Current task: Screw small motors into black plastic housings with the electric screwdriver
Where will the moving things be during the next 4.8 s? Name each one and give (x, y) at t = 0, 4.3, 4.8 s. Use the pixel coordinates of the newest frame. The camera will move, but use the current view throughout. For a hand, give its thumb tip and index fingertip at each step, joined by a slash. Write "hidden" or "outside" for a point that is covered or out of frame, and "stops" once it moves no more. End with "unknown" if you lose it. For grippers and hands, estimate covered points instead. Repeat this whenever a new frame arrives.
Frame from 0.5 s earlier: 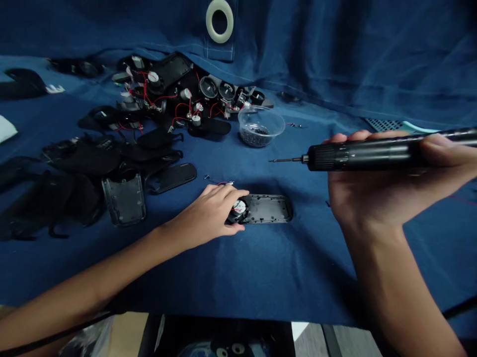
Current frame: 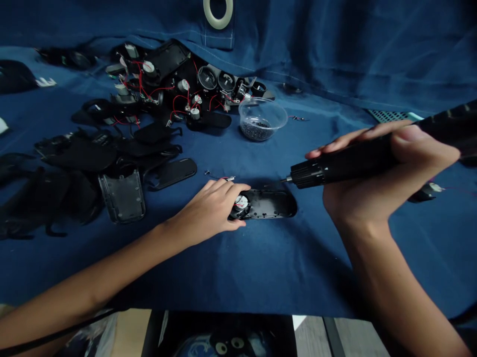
black electric screwdriver: (388, 154) hidden (344, 76)

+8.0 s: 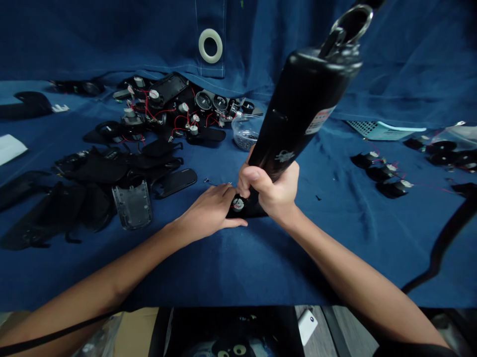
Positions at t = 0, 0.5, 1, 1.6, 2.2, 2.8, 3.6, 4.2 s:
black electric screwdriver: (292, 119) (299, 119) (292, 128) (286, 136) (305, 163) (292, 172) stops
black housing with fitted motor: (249, 207) (249, 207) (252, 207) (250, 210) (257, 207) (239, 180) (244, 178) (246, 177)
left hand: (246, 225)/(243, 189) (247, 225)/(244, 189) (247, 224)/(245, 188) (245, 224)/(242, 199) (241, 219)/(249, 195) (226, 179)/(215, 151) (230, 181)/(218, 160) (229, 176)/(220, 159)

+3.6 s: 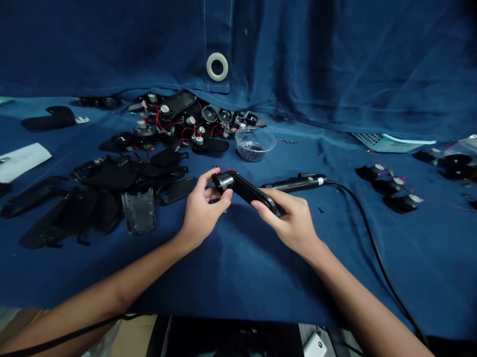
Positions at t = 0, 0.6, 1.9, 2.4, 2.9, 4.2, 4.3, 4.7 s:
black housing with fitted motor: (244, 188) (246, 188) (236, 96) (227, 72) (228, 104) hidden hidden hidden
small motor in black mount with red wires: (402, 203) (402, 203) (402, 203) (402, 203) (402, 203) hidden hidden (416, 207)
left hand: (231, 191)/(220, 170) (230, 186)/(222, 169) (227, 122)/(226, 100) (222, 99)/(213, 86) (225, 102)/(213, 95) (186, 196)/(183, 176) (186, 194)/(183, 175) (168, 179)/(158, 161)

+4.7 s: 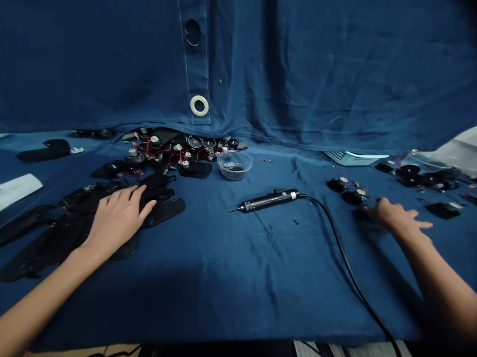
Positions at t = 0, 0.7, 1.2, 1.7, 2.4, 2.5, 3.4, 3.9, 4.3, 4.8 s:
black plastic housing shell: (151, 184) (151, 186) (144, 182) (180, 225) (191, 232) (195, 232) (200, 228) (212, 237) (214, 231) (216, 230)
small motor in black mount with red wires: (376, 213) (412, 184) (238, 239) (232, 239) (232, 237) (231, 236) (233, 234) (234, 232) stops
left hand: (152, 201)/(144, 186) (155, 194)/(148, 184) (157, 192)/(133, 160) (181, 233)/(181, 213) (194, 247)/(193, 225) (197, 245)/(199, 222) (204, 228)/(208, 209) (221, 252)/(222, 217) (219, 243)/(223, 221) (221, 246)/(224, 232)
right hand: (362, 206)/(377, 204) (382, 187)/(422, 173) (236, 249)/(233, 228) (239, 249)/(238, 232) (236, 243)/(240, 235) (237, 241)/(239, 235) (233, 235)/(230, 226) stops

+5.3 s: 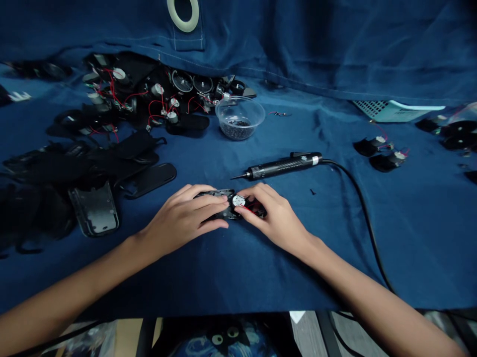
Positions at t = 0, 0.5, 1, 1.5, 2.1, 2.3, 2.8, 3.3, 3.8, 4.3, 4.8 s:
left hand: (225, 222)/(229, 205) (222, 223)/(228, 206) (217, 223)/(229, 207) (218, 223)/(228, 206) (219, 223)/(228, 205) (218, 223)/(229, 206) (209, 220)/(229, 217) stops
right hand: (239, 210)/(238, 201) (235, 225)/(230, 192) (237, 213)/(234, 195) (237, 211)/(235, 200) (233, 226)/(230, 192) (234, 225)/(231, 192) (237, 223)/(230, 191) (237, 223)/(231, 193) (236, 225)/(228, 191) (234, 224)/(228, 191) (237, 213)/(236, 201)

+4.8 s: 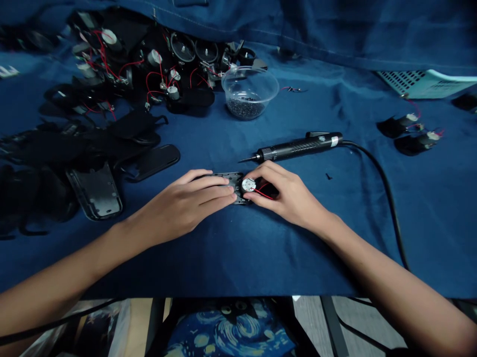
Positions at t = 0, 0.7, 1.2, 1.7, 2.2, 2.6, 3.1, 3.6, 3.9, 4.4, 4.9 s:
right hand: (247, 197)/(246, 184) (242, 208)/(239, 173) (243, 209)/(240, 173) (247, 195)/(248, 185) (249, 198)/(246, 173) (245, 209)/(239, 175) (246, 196)/(244, 172) (246, 192)/(245, 183) (247, 193)/(246, 184) (245, 204)/(236, 171) (242, 208)/(235, 174)

